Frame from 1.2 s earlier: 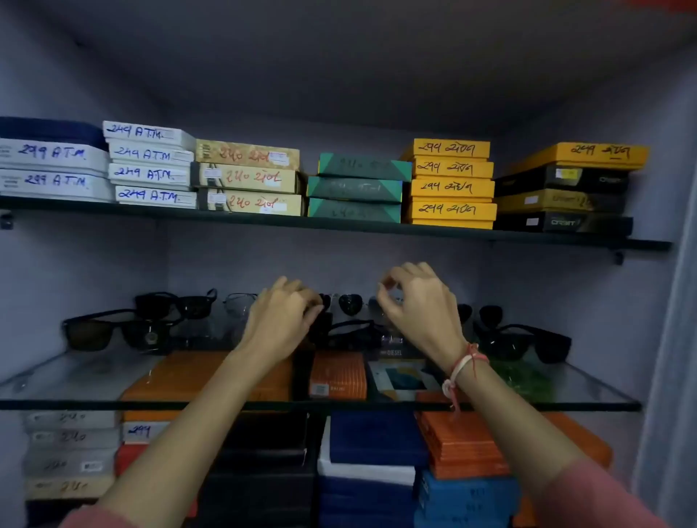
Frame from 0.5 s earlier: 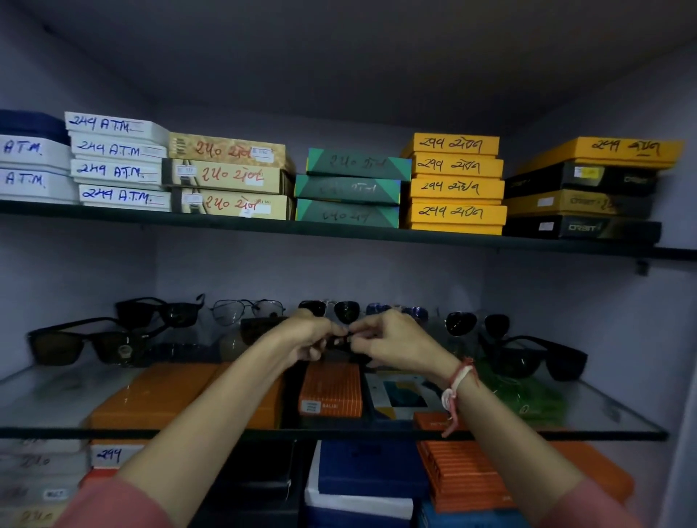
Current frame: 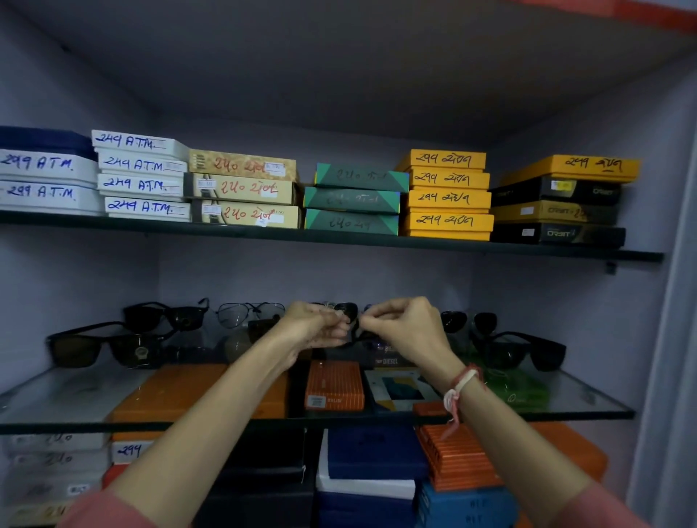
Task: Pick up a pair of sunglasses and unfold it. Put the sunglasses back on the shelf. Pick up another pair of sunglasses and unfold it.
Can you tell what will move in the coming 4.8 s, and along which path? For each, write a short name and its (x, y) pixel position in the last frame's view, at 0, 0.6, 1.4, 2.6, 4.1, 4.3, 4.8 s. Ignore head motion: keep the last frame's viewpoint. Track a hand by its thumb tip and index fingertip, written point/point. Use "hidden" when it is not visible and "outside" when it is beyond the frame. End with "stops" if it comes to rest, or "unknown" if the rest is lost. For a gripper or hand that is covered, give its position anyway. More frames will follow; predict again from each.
black sunglasses: (357, 331) (381, 320) (421, 335) hidden (405, 350) stops
olive-tinted sunglasses: (266, 330) (266, 330) (266, 330) (298, 334) (341, 322) (333, 336) (328, 347)
left hand: (342, 316)/(347, 319) (359, 315)/(347, 313) (374, 311)/(366, 313) (281, 329)/(264, 312) (302, 301)/(289, 309) (298, 322)/(289, 329) (294, 326)/(281, 331)
right hand: (359, 316)/(366, 322) (409, 299)/(416, 300) (453, 317)/(475, 321) (321, 323)/(323, 310) (374, 300)/(386, 306) (367, 306)/(377, 307) (365, 320)/(373, 319)

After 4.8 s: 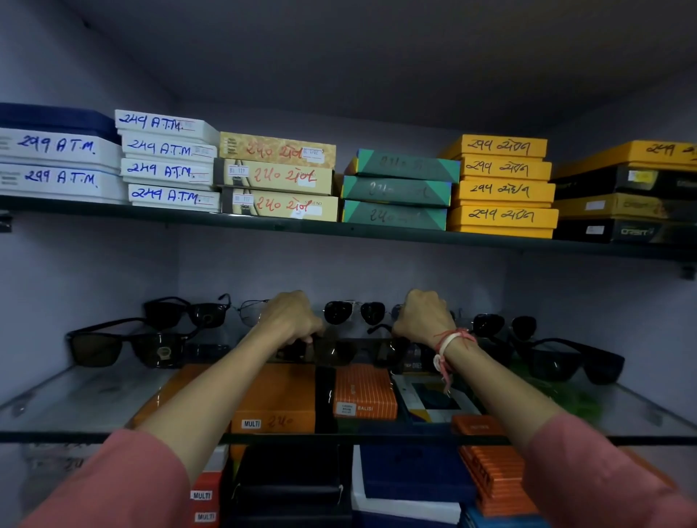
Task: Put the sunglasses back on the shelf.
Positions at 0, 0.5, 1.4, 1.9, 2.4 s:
brown-tinted sunglasses: (289, 352) (279, 348) (251, 319) (225, 336) (220, 350)
left hand: (323, 328)/(309, 333) (299, 338)/(277, 334) (257, 311)/(251, 282) (220, 310)/(197, 314) (228, 325)/(199, 329)
right hand: (399, 323)/(410, 323) (389, 326)/(402, 316) (292, 297)/(300, 299) (297, 303)/(302, 306) (294, 320)/(303, 331)

